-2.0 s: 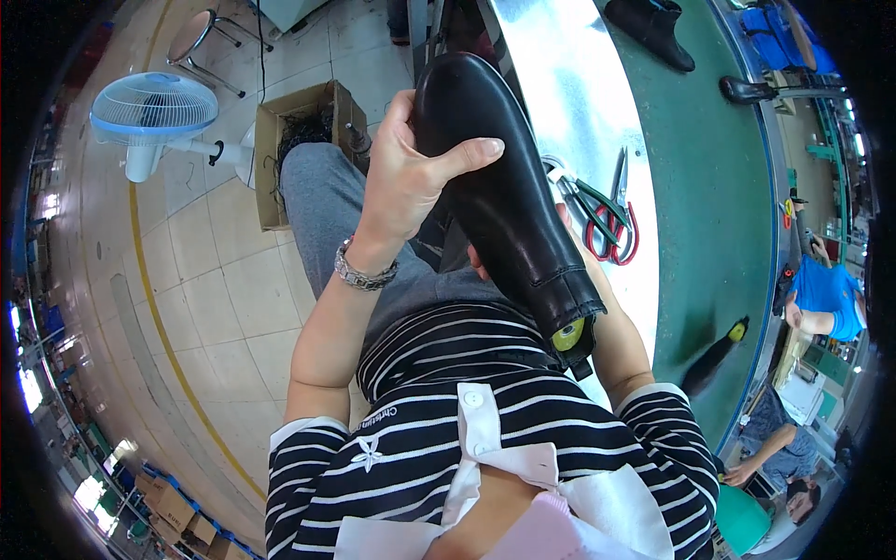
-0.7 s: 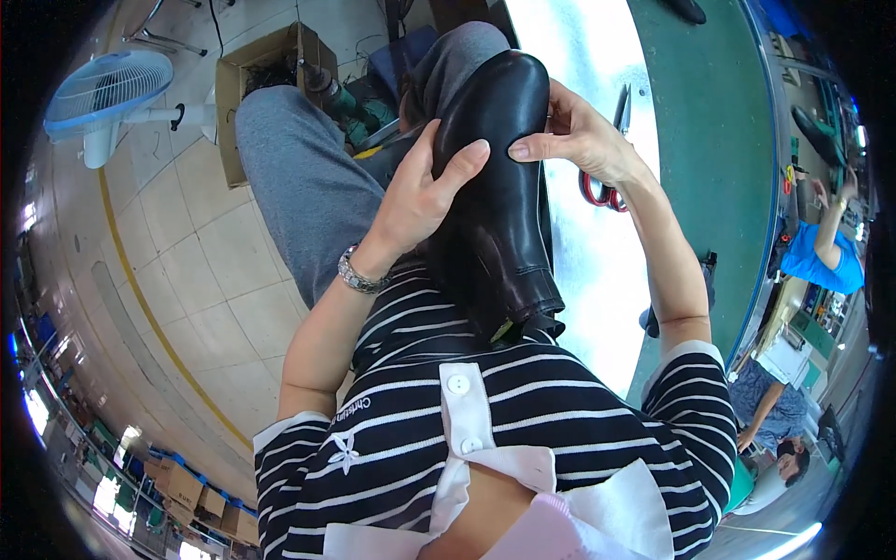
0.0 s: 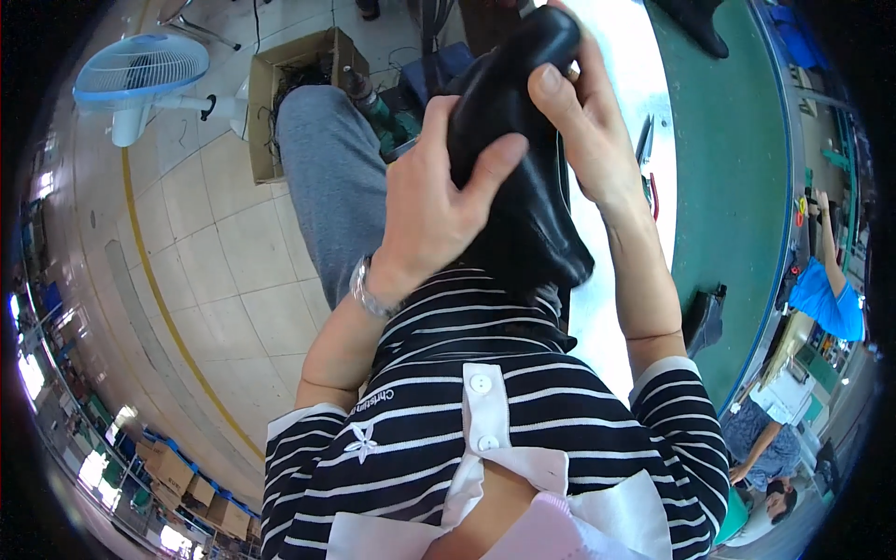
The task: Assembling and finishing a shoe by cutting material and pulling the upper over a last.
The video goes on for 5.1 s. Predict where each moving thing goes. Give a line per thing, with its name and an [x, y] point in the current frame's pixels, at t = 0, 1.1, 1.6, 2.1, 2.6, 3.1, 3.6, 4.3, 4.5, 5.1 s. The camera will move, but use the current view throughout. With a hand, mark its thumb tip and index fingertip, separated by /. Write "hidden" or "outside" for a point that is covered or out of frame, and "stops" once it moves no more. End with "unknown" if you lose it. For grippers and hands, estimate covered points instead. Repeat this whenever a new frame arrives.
black leather ankle boot: [515, 161] [430, 153] [430, 157] [428, 161] [440, 197] [433, 153] [438, 162] [429, 154] [418, 154] [432, 159]
green-handled lasting pliers: hidden [585, 148] [465, 42] [429, 57] [292, 57] [451, 140] [438, 135] [442, 141] [441, 143] [465, 156]
left hand: [525, 149]/[472, 116] [440, 165]/[426, 120] [445, 178]/[423, 115] [446, 174]/[423, 119] [451, 172]/[422, 116] [453, 180]/[422, 113] [455, 177]/[424, 115] [449, 180]/[414, 125] [395, 159]/[401, 129] [420, 135]/[429, 127]
right hand: [518, 89]/[549, 15] [593, 161]/[597, 136] [516, 7]/[480, 31] [474, 10]/[465, 52] [280, 108]/[282, 90] [469, 152]/[460, 159] [476, 151]/[463, 140] [488, 162]/[464, 145] [486, 162]/[457, 147] [501, 192]/[500, 169]

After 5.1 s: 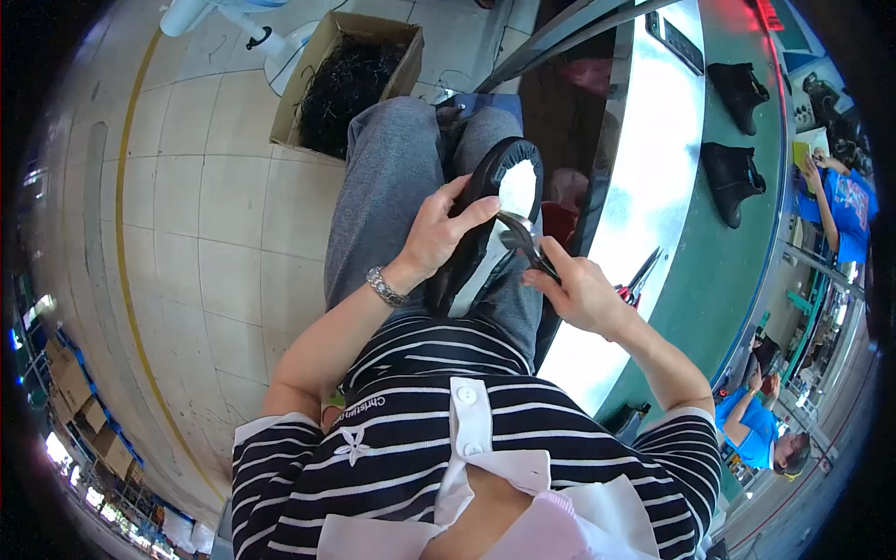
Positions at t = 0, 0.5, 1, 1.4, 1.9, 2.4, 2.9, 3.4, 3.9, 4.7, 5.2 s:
black leather ankle boot: [486, 224] [491, 230] [493, 228] [485, 240] [487, 234] [486, 227] [492, 217] [646, 377] [702, 315] [699, 339] [699, 339]
black leather ankle boot: [731, 179] [731, 179] [731, 179] [731, 179] [731, 179] [731, 179] [731, 179] [731, 179] [731, 179] [736, 218] [767, 325]
green-handled lasting pliers: [532, 249] [557, 225] [563, 217] [528, 197] [546, 204] [529, 210] [646, 210] [661, 263] stops
left hand: [492, 203]/[491, 190] [496, 203]/[466, 170] [492, 173]/[483, 180] [495, 214]/[484, 173] [494, 218]/[484, 169] [486, 252]/[479, 162] [483, 145]/[478, 167] [638, 384]/[683, 337] [598, 345]/[653, 342] [528, 294]/[564, 262] [598, 270]/[671, 203]
right hand: [530, 277]/[536, 256] [537, 228]/[526, 215] [557, 236]/[553, 207] [547, 217]/[511, 165] [513, 208]/[495, 153] [513, 228]/[495, 168] [613, 216]/[647, 184] [589, 253]/[568, 246] [693, 331]/[697, 314] [722, 161]/[718, 168] [809, 276]/[789, 274]

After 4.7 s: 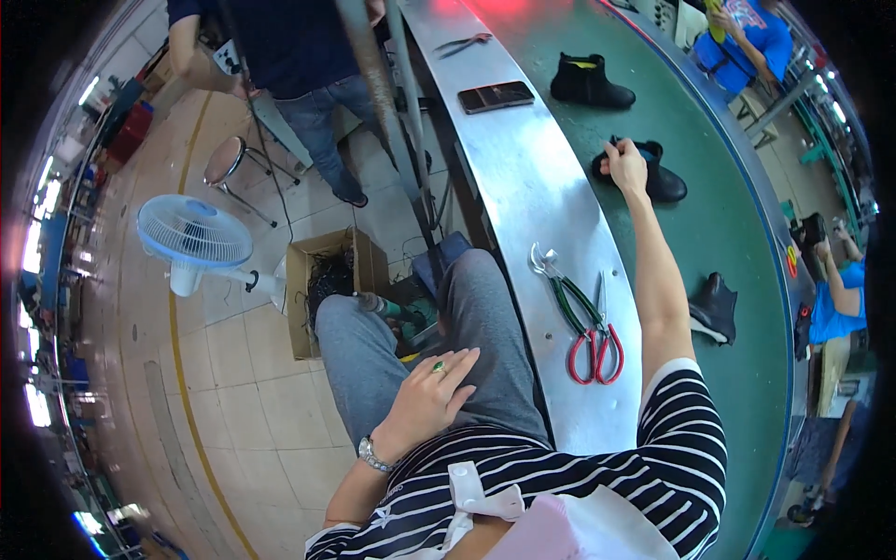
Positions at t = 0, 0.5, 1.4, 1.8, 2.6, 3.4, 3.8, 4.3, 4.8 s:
black leather ankle boot: [650, 175] [576, 255] [338, 357] [367, 350] [399, 351] [396, 354] [401, 348] [405, 346] [392, 348]
green-handled lasting pliers: [566, 290] [566, 290] [553, 276] [551, 279] [378, 300] [385, 299] [340, 228] [357, 285] [435, 259]
thin black tie strap: hidden hidden [291, 339] [340, 298] [373, 301] [364, 308] [368, 303] [370, 302] [350, 304]
left hand: [470, 391]/[478, 353] [490, 344]/[481, 258] [315, 364]/[325, 348] [343, 333]/[351, 315] [352, 279]/[353, 257] [341, 274]/[349, 260] [347, 276]/[352, 260] [348, 276]/[352, 256] [346, 312]/[335, 275]
right hand: [605, 144]/[611, 152] [640, 161]/[633, 185] [557, 294]/[565, 266] [549, 266]/[548, 255] [383, 301]/[385, 267] [401, 315]/[384, 272] [366, 261]/[353, 195] [394, 291]/[347, 251] [446, 283]/[439, 230]

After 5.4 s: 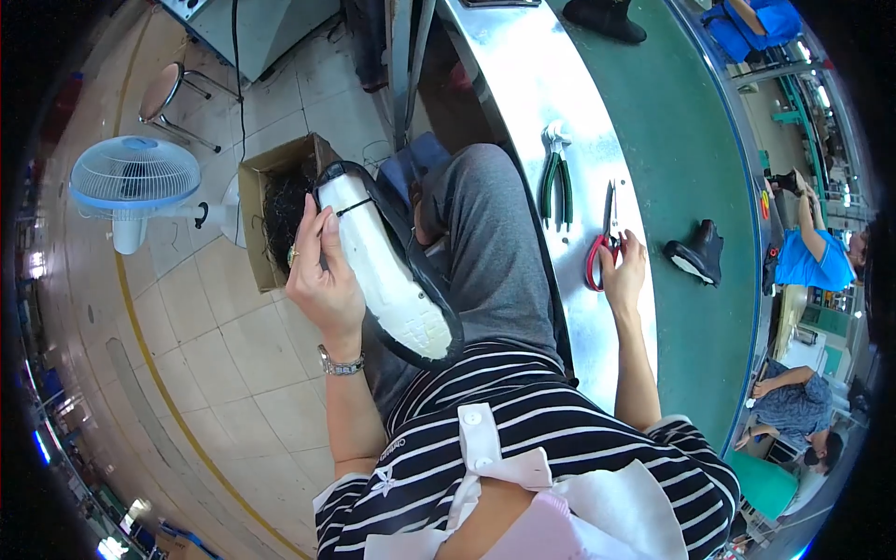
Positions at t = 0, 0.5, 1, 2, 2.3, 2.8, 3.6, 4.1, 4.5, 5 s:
black leather ankle boot: [388, 266] [400, 261] [398, 260] [391, 258] [386, 260] [379, 263] [418, 157] [429, 163] [425, 175] [430, 176]
green-handled lasting pliers: [556, 175] [556, 175] [556, 175] [556, 175] [552, 163] [548, 163] [582, 191] [505, 146] [487, 165] [505, 159]
red-handled scissors: [608, 245] [546, 270] [444, 282] [613, 241] [614, 250] stops
left hand: [330, 218]/[323, 204] [335, 221]/[331, 219] [337, 221]/[334, 219] [268, 226]/[261, 232] [352, 251]/[340, 279] [322, 280]/[334, 273] [434, 121]/[427, 112] [450, 184]/[418, 100] [450, 202]/[438, 119] [453, 207]/[450, 133]
right hand: [605, 249]/[623, 230] [564, 298]/[529, 266] [441, 290]/[460, 333] [609, 237]/[622, 222] [543, 172]/[562, 150] [536, 169]/[562, 149] [567, 193]/[578, 167] [488, 160]/[468, 120] [486, 194]/[487, 142] [520, 194]/[504, 142]

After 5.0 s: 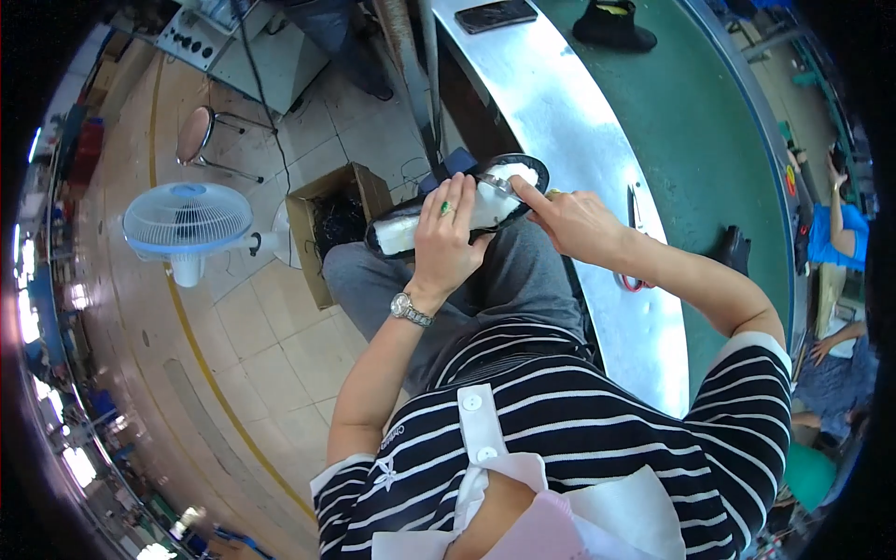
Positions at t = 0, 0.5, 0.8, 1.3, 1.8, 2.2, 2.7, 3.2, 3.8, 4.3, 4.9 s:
black leather ankle boot: [459, 206] [453, 202] [455, 196] [458, 195] [453, 198] [457, 195] [459, 190] [459, 188] [459, 182] [450, 189] [433, 193]
green-handled lasting pliers: [518, 193] [518, 164] [519, 154] [527, 167] [495, 162] [483, 177] [489, 218] [490, 228] [447, 176] [428, 186] [419, 205]
left hand: [482, 234]/[469, 175] [482, 223]/[463, 175] [487, 217]/[463, 170] [489, 215]/[466, 169] [490, 211]/[469, 169] [489, 210]/[467, 175] [439, 190]/[416, 140] [452, 220]/[436, 179] [448, 212]/[432, 181] [428, 219]/[394, 177] [424, 234]/[373, 188]
right hand: [536, 219]/[517, 175] [521, 175]/[506, 128] [521, 162]/[510, 119] [523, 167]/[515, 130] [512, 181]/[497, 133] [509, 189]/[486, 145] [499, 218]/[485, 191] [498, 223]/[485, 189] [487, 193]/[458, 144] [470, 189]/[435, 136] [455, 209]/[417, 163]

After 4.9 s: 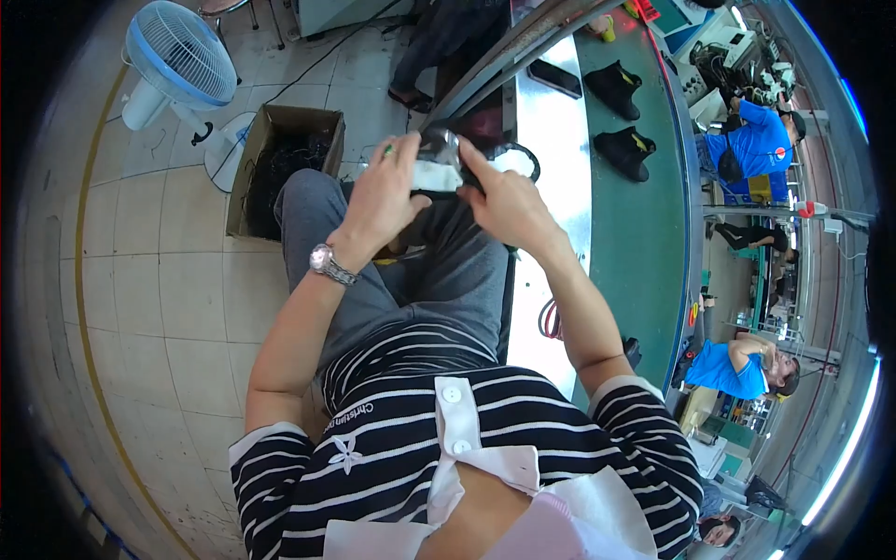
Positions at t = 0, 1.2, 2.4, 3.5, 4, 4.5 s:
black leather ankle boot: [441, 171] [380, 249] [411, 247] [407, 255] [405, 259] [408, 250]
green-handled lasting pliers: [462, 165] [443, 255] [428, 289] [418, 220] [404, 225] [409, 261]
left hand: [421, 198]/[416, 129] [344, 246]/[343, 255] [399, 233]/[392, 208] [409, 251]/[393, 203] [370, 253]/[385, 228] [405, 282]/[384, 224]
right hand: [467, 191]/[464, 135] [454, 274]/[431, 226] [434, 319]/[422, 260] [433, 237]/[405, 189] [430, 259]/[388, 206] [430, 280]/[393, 238]

